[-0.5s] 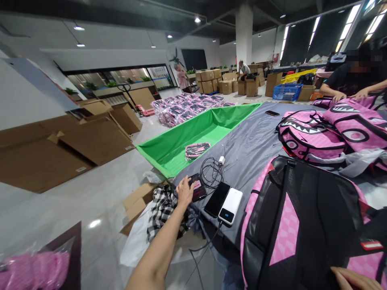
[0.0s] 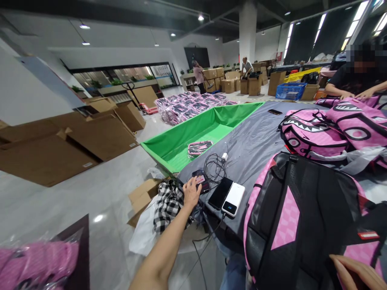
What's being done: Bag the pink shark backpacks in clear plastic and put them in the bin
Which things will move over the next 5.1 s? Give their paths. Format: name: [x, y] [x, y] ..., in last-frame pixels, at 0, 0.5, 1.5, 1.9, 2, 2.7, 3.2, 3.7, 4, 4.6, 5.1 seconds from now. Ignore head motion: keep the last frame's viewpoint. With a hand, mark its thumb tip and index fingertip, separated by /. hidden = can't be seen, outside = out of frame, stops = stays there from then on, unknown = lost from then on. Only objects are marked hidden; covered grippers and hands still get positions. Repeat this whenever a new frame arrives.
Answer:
pink and black shark backpack: [311, 226] [311, 226] [350, 229] [356, 236] [364, 239] [350, 275] [318, 256] [317, 236] [319, 241] [311, 237] [302, 242]
left hand: [199, 184]/[199, 178] [215, 180]/[216, 175] [370, 209]/[370, 215] [370, 208]/[369, 212] [386, 218]/[386, 211] outside outside [298, 179]/[293, 161] [292, 172]/[287, 163] [295, 167]/[290, 169] [283, 189]/[285, 185]

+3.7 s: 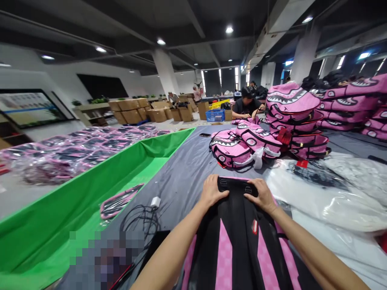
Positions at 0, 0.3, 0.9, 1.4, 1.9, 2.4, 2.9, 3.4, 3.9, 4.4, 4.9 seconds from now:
pink and black shark backpack: [241, 246] [242, 250] [239, 250] [242, 258] [241, 242] [241, 241] [240, 229] [241, 225] [235, 225] stops
left hand: [228, 192]/[221, 177] [222, 188]/[216, 181] [222, 183]/[219, 185] [222, 207]/[223, 202] [243, 201]/[231, 187] [245, 210]/[237, 194] [243, 199]/[237, 184] [239, 191]/[236, 182] [237, 201]/[241, 204] [244, 257]/[244, 254] [238, 233]/[237, 214]
right hand: [246, 193]/[247, 184] [244, 195]/[246, 186] [241, 196]/[243, 185] [243, 206]/[243, 198] [236, 189]/[238, 183] [251, 184]/[245, 178] [250, 185]/[245, 180] [243, 179]/[240, 175] [231, 222]/[227, 211] [235, 234]/[229, 232] [235, 281]/[233, 277]

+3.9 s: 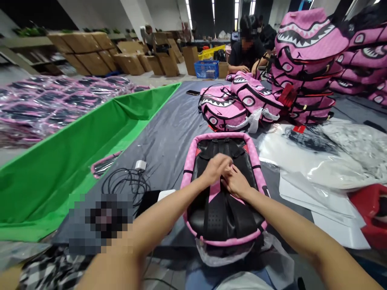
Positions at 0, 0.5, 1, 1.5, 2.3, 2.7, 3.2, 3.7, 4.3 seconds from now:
pink and black shark backpack: [224, 187] [221, 186] [225, 185] [234, 206] [226, 195] [224, 195] [225, 193] [232, 194] [230, 197]
clear plastic bag: hidden hidden hidden hidden hidden [310, 159] [312, 163] [314, 170] [277, 182]
left hand: [227, 165]/[231, 167] [231, 209]/[231, 207] [227, 192]/[227, 176] [239, 219]/[232, 194] [230, 173]/[229, 160] [234, 178]/[235, 164] [234, 178]/[236, 163] [235, 177]/[236, 163] [224, 201]/[221, 205]
right hand: [221, 183]/[217, 174] [223, 194]/[218, 192] [222, 226]/[220, 223] [240, 181]/[234, 175] [249, 156]/[248, 152] [277, 151]/[280, 154] unknown

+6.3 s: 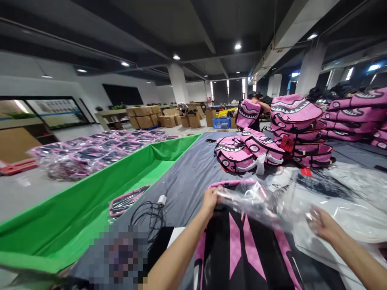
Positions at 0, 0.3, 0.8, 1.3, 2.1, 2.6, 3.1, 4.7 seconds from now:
pink and black shark backpack: [243, 246] [243, 246] [243, 246] [243, 246] [248, 265] [243, 246] [239, 230] [238, 215]
clear plastic bag: [269, 203] [247, 184] [224, 163] [233, 169] [248, 265] [243, 247] [239, 232] [223, 228]

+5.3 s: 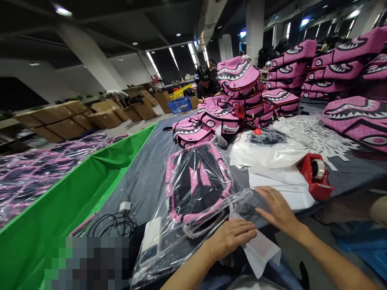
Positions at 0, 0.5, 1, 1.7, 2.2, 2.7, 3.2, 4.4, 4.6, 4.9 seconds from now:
clear plastic bag: [195, 201] [204, 194] [208, 194] [209, 200] [209, 204] [216, 199] [210, 200] [205, 198] stops
right hand: [259, 207]/[253, 192] [249, 173]/[245, 173] [266, 208]/[267, 210] [274, 220]/[277, 222] [292, 240]/[294, 242] [263, 215]/[271, 223] [273, 225]/[272, 218] [263, 199]/[262, 201] stops

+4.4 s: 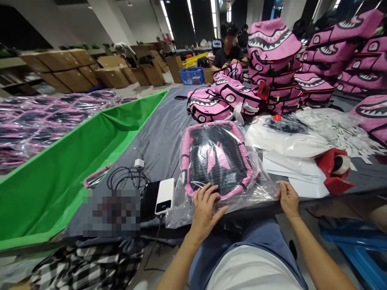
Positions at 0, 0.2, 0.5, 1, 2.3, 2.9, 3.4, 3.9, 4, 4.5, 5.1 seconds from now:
piece of clear tape: hidden hidden hidden hidden hidden hidden hidden hidden hidden [342, 175] [326, 186]
left hand: [223, 204]/[219, 199] [221, 203]/[215, 203] [218, 201]/[215, 205] [228, 189]/[222, 195] unknown
right hand: [280, 182]/[276, 184] [282, 182]/[276, 184] [282, 182]/[276, 184] [286, 167]/[280, 170] [299, 200]/[296, 203] [307, 205]/[303, 210] [364, 195]/[359, 197] [352, 178]/[343, 181] [347, 177]/[342, 182] [345, 177]/[347, 183] [330, 186]/[337, 194]

